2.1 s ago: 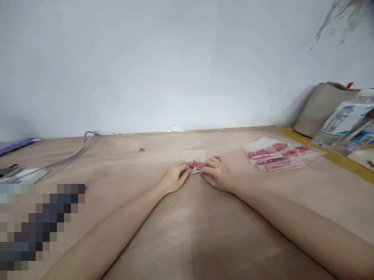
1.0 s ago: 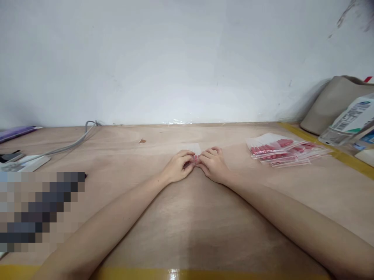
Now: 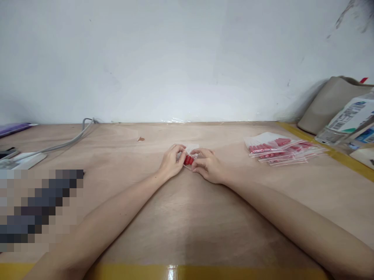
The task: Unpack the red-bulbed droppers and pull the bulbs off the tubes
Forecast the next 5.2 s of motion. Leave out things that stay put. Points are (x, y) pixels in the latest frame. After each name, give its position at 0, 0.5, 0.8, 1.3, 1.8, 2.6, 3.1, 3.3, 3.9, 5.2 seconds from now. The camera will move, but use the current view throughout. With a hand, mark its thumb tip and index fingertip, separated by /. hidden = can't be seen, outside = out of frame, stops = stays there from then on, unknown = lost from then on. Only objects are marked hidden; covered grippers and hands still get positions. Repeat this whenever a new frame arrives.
clear zip bag: (189, 159) (197, 159) (197, 163) (193, 161) (191, 161) (191, 161) (190, 160) (190, 160) (190, 157) (176, 151)
bunch of red-bulbed droppers: hidden hidden hidden hidden hidden (196, 157) (196, 157) (198, 159) (209, 153) (211, 152)
left hand: (184, 152)/(185, 155) (191, 162)/(193, 156) (192, 167)/(196, 157) (188, 161)/(192, 154) (188, 162)/(192, 155) (187, 162)/(189, 154) (186, 160)/(189, 154) (187, 160)/(189, 155) (181, 159)/(184, 153) (175, 154)/(175, 149)
right hand: (196, 168)/(195, 170) (211, 154)/(209, 153) (206, 161)/(201, 158) (200, 168)/(200, 160) (199, 166)/(201, 162) (201, 163)/(198, 160) (199, 163)/(200, 161) (198, 167)/(200, 162) (212, 157)/(214, 149) (212, 158)/(206, 153)

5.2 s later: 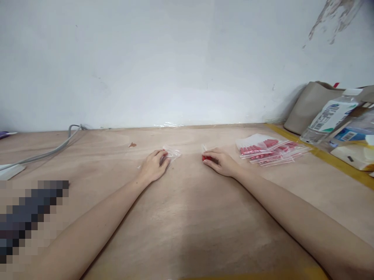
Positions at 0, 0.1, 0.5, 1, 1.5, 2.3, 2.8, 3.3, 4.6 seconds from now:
clear zip bag: (169, 156) (169, 156) (170, 156) (171, 157) (169, 158) (173, 160) (178, 181) (180, 183) (170, 166)
bunch of red-bulbed droppers: hidden hidden hidden hidden hidden (168, 159) (180, 175) (184, 179) (198, 147)
left hand: (169, 159)/(169, 154) (169, 159)/(169, 154) (169, 159)/(168, 154) (172, 159)/(171, 153) (171, 160)/(168, 153) (173, 165)/(173, 154) (175, 190)/(181, 166) (179, 194)/(186, 168) (167, 167)/(171, 156)
right hand: (206, 162)/(200, 157) (206, 160)/(201, 156) (212, 152)/(209, 154) (207, 158)/(208, 159) (199, 167)/(195, 151) (193, 159)/(200, 153) (189, 174)/(186, 172) (186, 182)/(190, 177) (200, 150)/(195, 147)

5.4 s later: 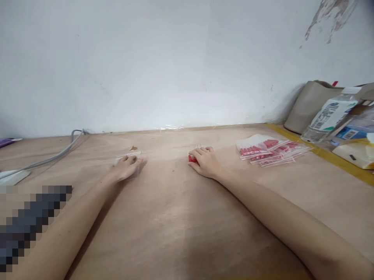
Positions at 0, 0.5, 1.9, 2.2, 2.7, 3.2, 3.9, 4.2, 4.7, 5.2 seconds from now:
clear zip bag: (128, 161) (123, 169) stops
clear zip bag: (252, 148) (251, 145) (185, 189) (183, 187) (183, 187) (178, 194) stops
left hand: (142, 158)/(136, 158) (169, 166)/(166, 159) (187, 189)/(194, 175) (184, 188)/(192, 174) (186, 187)/(192, 173) (192, 178)/(200, 181) (188, 178)/(194, 183) (188, 179)/(192, 182) (189, 178)/(193, 182) (192, 183)/(189, 188)
right hand: (190, 161)/(191, 156) (246, 158)/(243, 154) (204, 181)/(202, 177) (201, 182)/(199, 178) (199, 181)/(196, 180) (199, 182)/(197, 188) (199, 183)/(201, 186) (198, 182)/(198, 182) (198, 183)/(197, 187) (199, 183)/(197, 188)

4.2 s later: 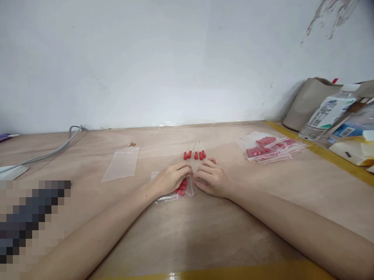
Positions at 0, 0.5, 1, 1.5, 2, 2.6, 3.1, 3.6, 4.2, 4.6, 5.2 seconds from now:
clear zip bag: (174, 188) (174, 188) (173, 189) (173, 180) (182, 176) (179, 175) stops
bunch of red-bulbed droppers: hidden hidden hidden hidden hidden (186, 171) (195, 167) (223, 137) (205, 152) stops
left hand: (186, 174)/(190, 178) (187, 173)/(191, 178) (190, 178)/(187, 183) (179, 167)/(186, 168) (180, 181)/(183, 167) (177, 180)/(178, 167) stops
right hand: (195, 178)/(196, 178) (195, 178)/(195, 182) (197, 179)/(194, 184) (196, 180)/(196, 181) (196, 176)/(191, 173) (185, 180)/(185, 173) (192, 174)/(192, 167) (226, 137)/(226, 133) (210, 156)/(203, 151) (208, 159)/(208, 146) (208, 157)/(209, 150)

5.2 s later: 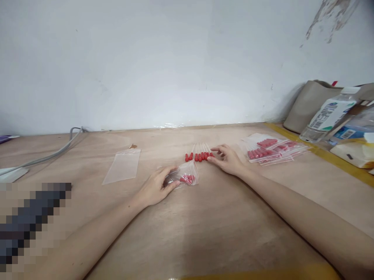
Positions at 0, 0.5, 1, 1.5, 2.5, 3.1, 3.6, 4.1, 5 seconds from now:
clear zip bag: (182, 175) (179, 177) (181, 178) (178, 180) (174, 188) (168, 184) (170, 189) (139, 165) (133, 163)
clear zip bag: hidden hidden hidden hidden (262, 152) (262, 152) (262, 152) (256, 149) (228, 174)
bunch of red-bulbed droppers: (186, 179) (186, 179) (191, 173) (203, 161) (191, 155) (195, 155) stops
left hand: (178, 182)/(179, 168) (177, 180)/(177, 168) (178, 184)/(180, 167) (178, 193)/(185, 178) (182, 195)/(189, 181) (182, 185)/(181, 170) (168, 174)/(164, 163) (134, 161)/(129, 153) (145, 155)/(142, 151)
right hand: (210, 159)/(211, 152) (190, 183)/(188, 179) (194, 179)/(193, 175) (206, 157)/(203, 155) (190, 158)/(187, 157) (193, 196)/(184, 180) (196, 179)/(192, 172) (248, 147)/(251, 147) unknown

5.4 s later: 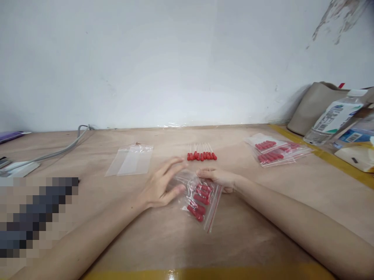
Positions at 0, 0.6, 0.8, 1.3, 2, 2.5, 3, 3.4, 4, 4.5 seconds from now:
clear zip bag: (196, 198) (186, 190) (177, 204) (177, 206) (178, 201) (176, 202) (174, 201) (183, 202) (192, 185) (194, 182)
left hand: (181, 184)/(187, 165) (185, 186)/(179, 170) (183, 178)/(182, 173) (188, 180)/(195, 180) (189, 178)/(192, 180) (189, 183)/(192, 182) (185, 181)/(189, 184) (182, 172)/(181, 174) (179, 188)/(184, 180) (185, 187)/(191, 175)

